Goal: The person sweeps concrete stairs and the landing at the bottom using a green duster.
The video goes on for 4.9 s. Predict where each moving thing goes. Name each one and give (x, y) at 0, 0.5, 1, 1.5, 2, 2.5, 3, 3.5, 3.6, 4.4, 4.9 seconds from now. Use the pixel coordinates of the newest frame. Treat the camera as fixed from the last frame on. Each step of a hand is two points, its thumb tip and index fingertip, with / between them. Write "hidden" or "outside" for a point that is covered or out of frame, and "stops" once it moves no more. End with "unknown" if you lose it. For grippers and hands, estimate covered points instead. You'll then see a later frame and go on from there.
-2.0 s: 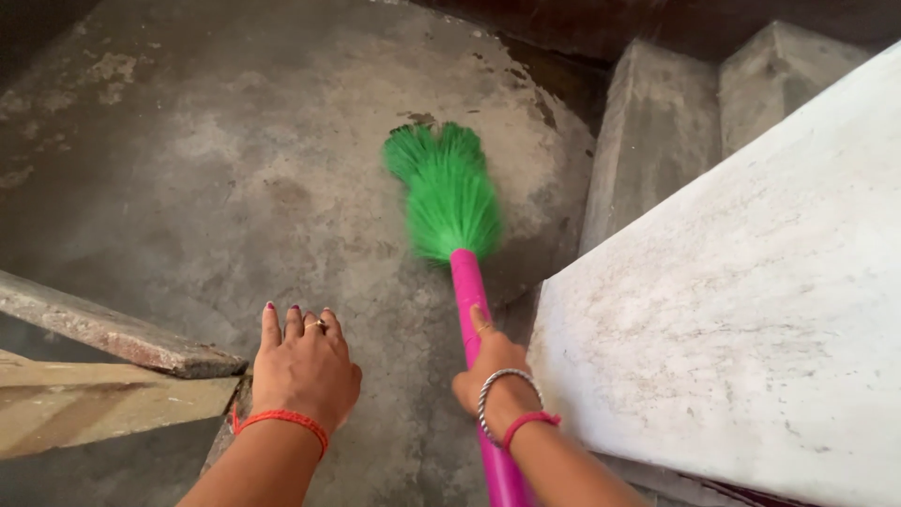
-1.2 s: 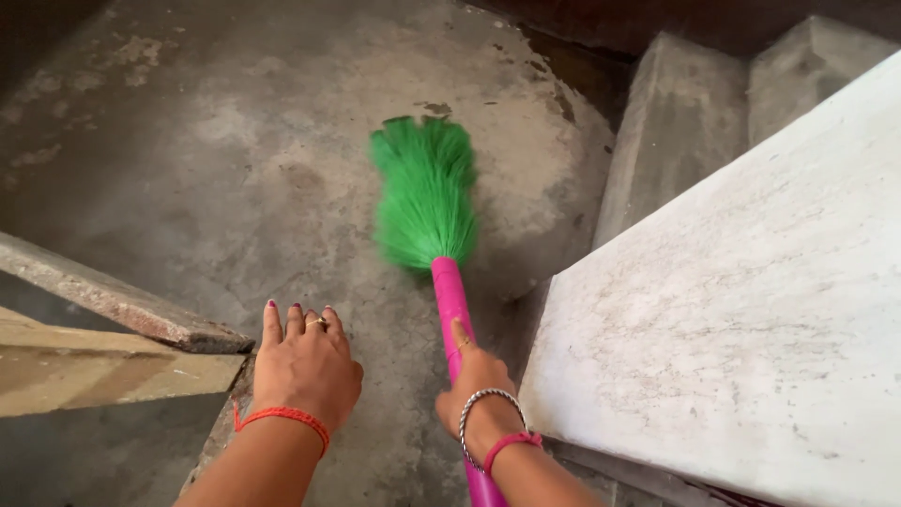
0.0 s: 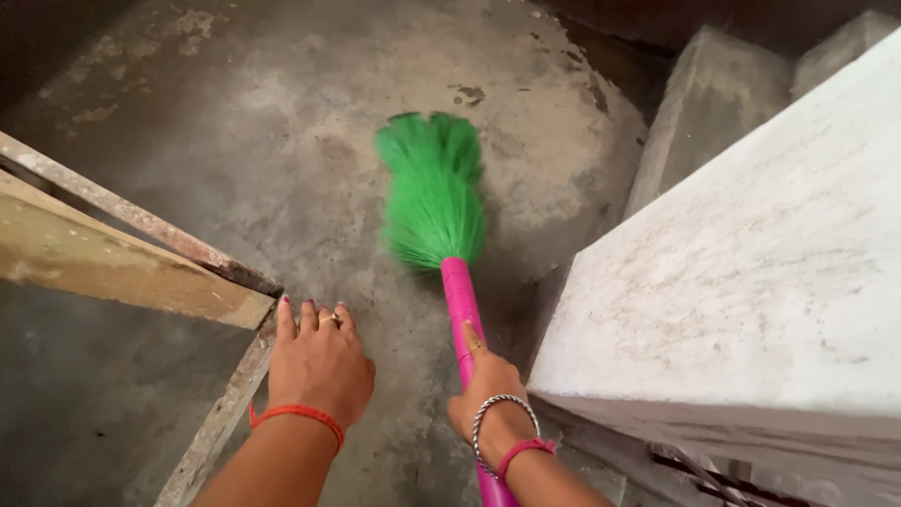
green duster with pink handle: (455, 265) (476, 226) (453, 248) (448, 259) (455, 293) (445, 339) (470, 369) (499, 410) (486, 430) (506, 464) (515, 498)
left hand: (359, 356)/(336, 303) (365, 342)/(339, 293) (383, 355)/(353, 312) (369, 378)/(328, 334) (379, 415)/(334, 373) (377, 440)/(332, 395) (399, 477)/(358, 427) outside/(365, 469) outside/(369, 476) outside/(386, 498) outside/(409, 479)
right hand: (470, 402)/(471, 319) (480, 338)/(487, 268) (466, 370)/(467, 296) (461, 364)/(461, 294) (481, 411)/(477, 337) (473, 475)/(466, 389) outside/(489, 414) outside/(523, 456) outside/(514, 480) outside outside

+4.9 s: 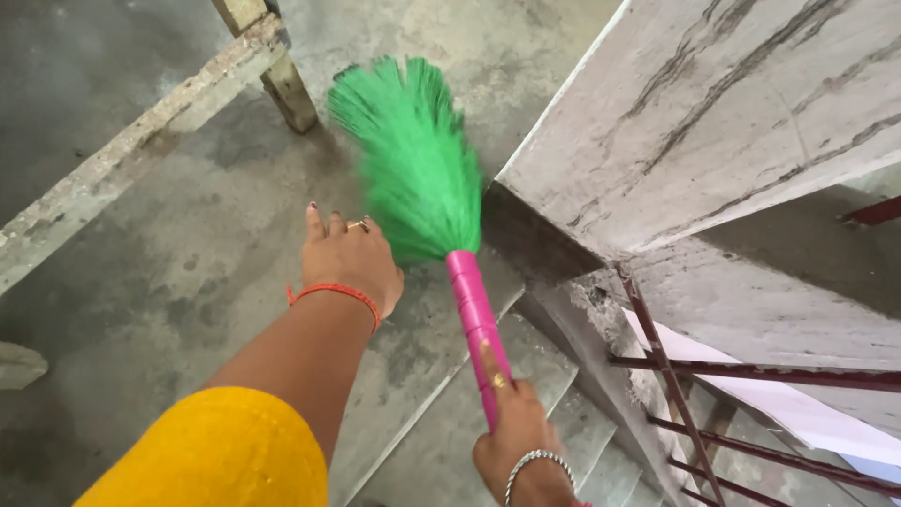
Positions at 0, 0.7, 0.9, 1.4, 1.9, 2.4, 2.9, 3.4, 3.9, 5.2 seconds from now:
green duster with pink handle: (462, 259) (484, 284) (461, 305) (481, 319) (474, 343) (445, 365) (434, 375) (439, 392) (460, 419) (427, 485)
left hand: (391, 267)/(361, 215) (414, 285)/(383, 239) (412, 285)/(385, 240) (385, 331)/(357, 289) (382, 377)/(338, 339) (369, 450)/(321, 411) (359, 470)/(316, 431) (371, 444)/(332, 415) (359, 495)/(309, 469) outside
right hand: (496, 439)/(491, 345) (549, 470)/(525, 373) (536, 478)/(511, 398) (553, 488)/(531, 407) (556, 504)/(517, 408) outside/(488, 423) outside/(477, 434) (497, 500)/(467, 419) outside/(500, 446) outside/(473, 496)

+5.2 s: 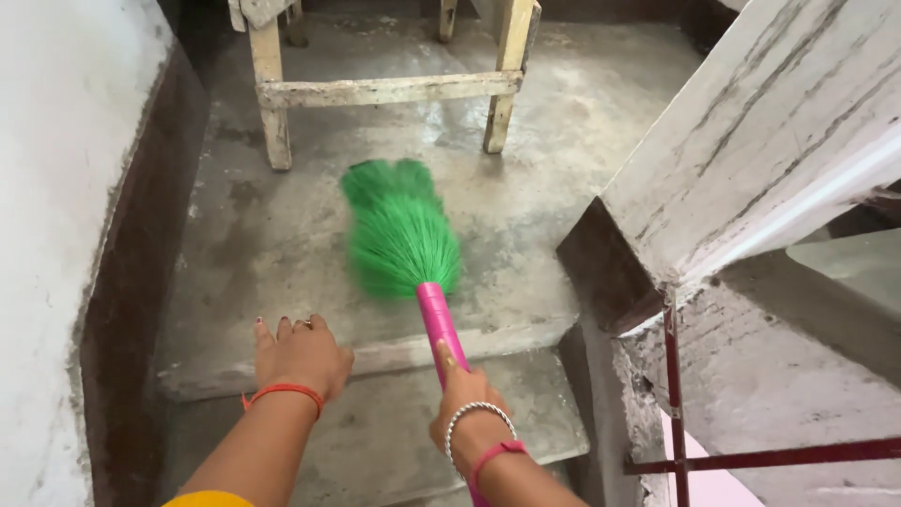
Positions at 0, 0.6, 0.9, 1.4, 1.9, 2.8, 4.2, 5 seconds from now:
green duster with pink handle: (429, 290) (435, 314) (486, 321) (456, 354) (473, 340) (457, 363) (418, 361) (376, 373)
left hand: (342, 349)/(310, 318) (356, 363)/(328, 328) (366, 367)/(339, 334) (366, 407)/(330, 367) (349, 432)/(312, 391) (345, 432)/(305, 388) outside/(270, 457) (322, 506)/(284, 458)
right hand: (450, 422)/(447, 343) (477, 450)/(467, 378) (531, 469)/(514, 382) outside/(492, 421) (489, 470)/(493, 385) outside/(484, 416) outside/(427, 441) (437, 506)/(405, 471)

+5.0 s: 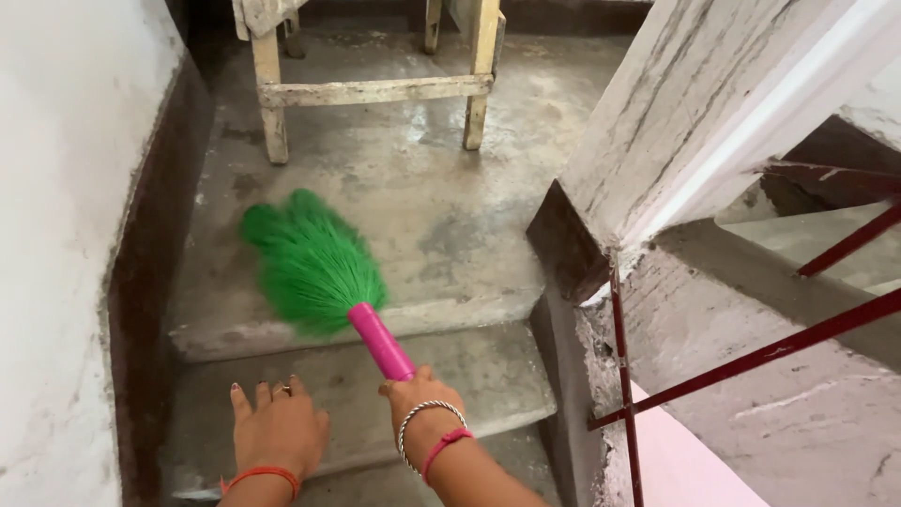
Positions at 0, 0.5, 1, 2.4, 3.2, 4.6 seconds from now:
green duster with pink handle: (362, 311) (418, 309) (410, 322) (371, 319) (427, 312) (363, 333)
left hand: (318, 413)/(288, 379) (311, 427)/(280, 392) (303, 443)/(270, 405) (300, 443)/(265, 405) (306, 454)/(270, 420) (266, 473)/(234, 428)
right hand: (411, 414)/(386, 390) (473, 428)/(443, 382) (462, 437)/(430, 394) (403, 437)/(381, 396) (469, 422)/(440, 376) (403, 446)/(375, 403)

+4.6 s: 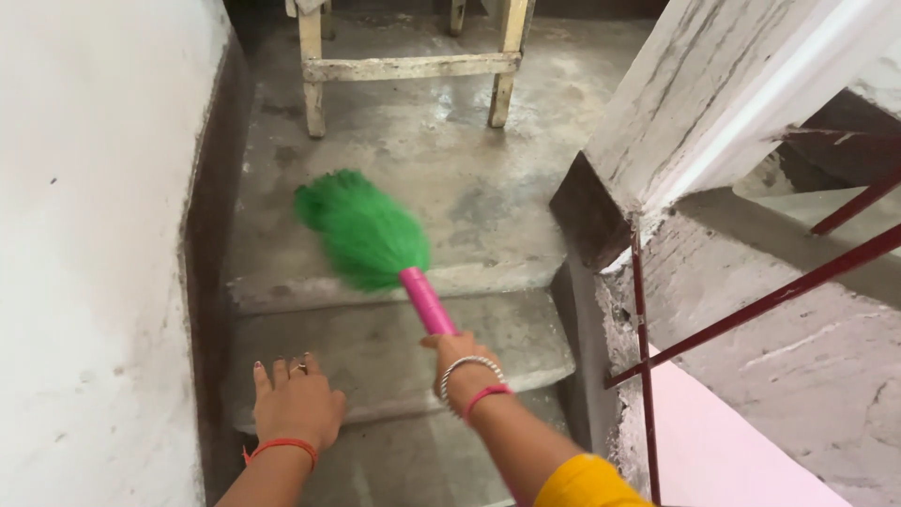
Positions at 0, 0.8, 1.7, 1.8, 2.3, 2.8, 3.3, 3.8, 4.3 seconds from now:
green duster with pink handle: (412, 276) (384, 293) (405, 290) (427, 286) (331, 318) (398, 291) (391, 302) (391, 305) (449, 290)
left hand: (331, 390)/(302, 354) (318, 423)/(283, 383) (319, 415)/(288, 377) (322, 416)/(289, 378) (325, 424)/(290, 383) (323, 422)/(290, 385) (336, 416)/(302, 376) (346, 423)/(317, 385) (363, 409)/(334, 371)
right hand: (448, 372)/(422, 337) (419, 403)/(395, 356) (437, 399)/(413, 354) (447, 393)/(428, 347) (367, 414)/(345, 389) (413, 407)/(397, 355) (425, 409)/(401, 371) (417, 421)/(397, 375) (478, 399)/(451, 350)

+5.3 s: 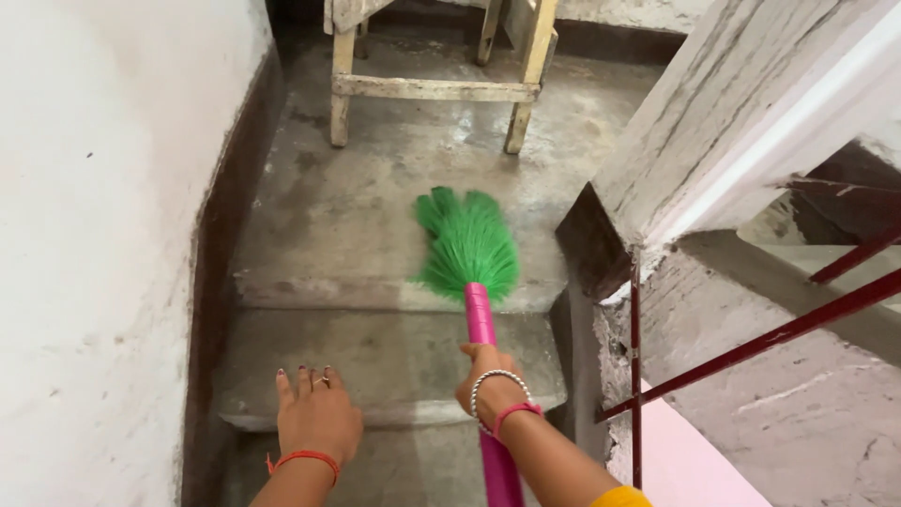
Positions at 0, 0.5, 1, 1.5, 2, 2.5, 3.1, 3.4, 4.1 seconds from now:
green duster with pink handle: (476, 292) (435, 301) (482, 301) (495, 305) (481, 310) (496, 321) (420, 363) (462, 371) (387, 401)
left hand: (345, 408)/(323, 366) (355, 409)/(330, 369) (369, 413)/(348, 376) (379, 407)/(354, 368) (371, 412)/(351, 376) (373, 431)/(354, 393) (339, 470)/(322, 430) (327, 506)/(305, 465) outside/(299, 487)
right hand: (476, 389)/(466, 346) (461, 410)/(441, 365) (488, 405)/(475, 359) (515, 414)/(496, 364) (493, 420)/(478, 375) (513, 430)/(496, 378) (447, 479)/(429, 424) (473, 470)/(461, 415) outside/(399, 461)

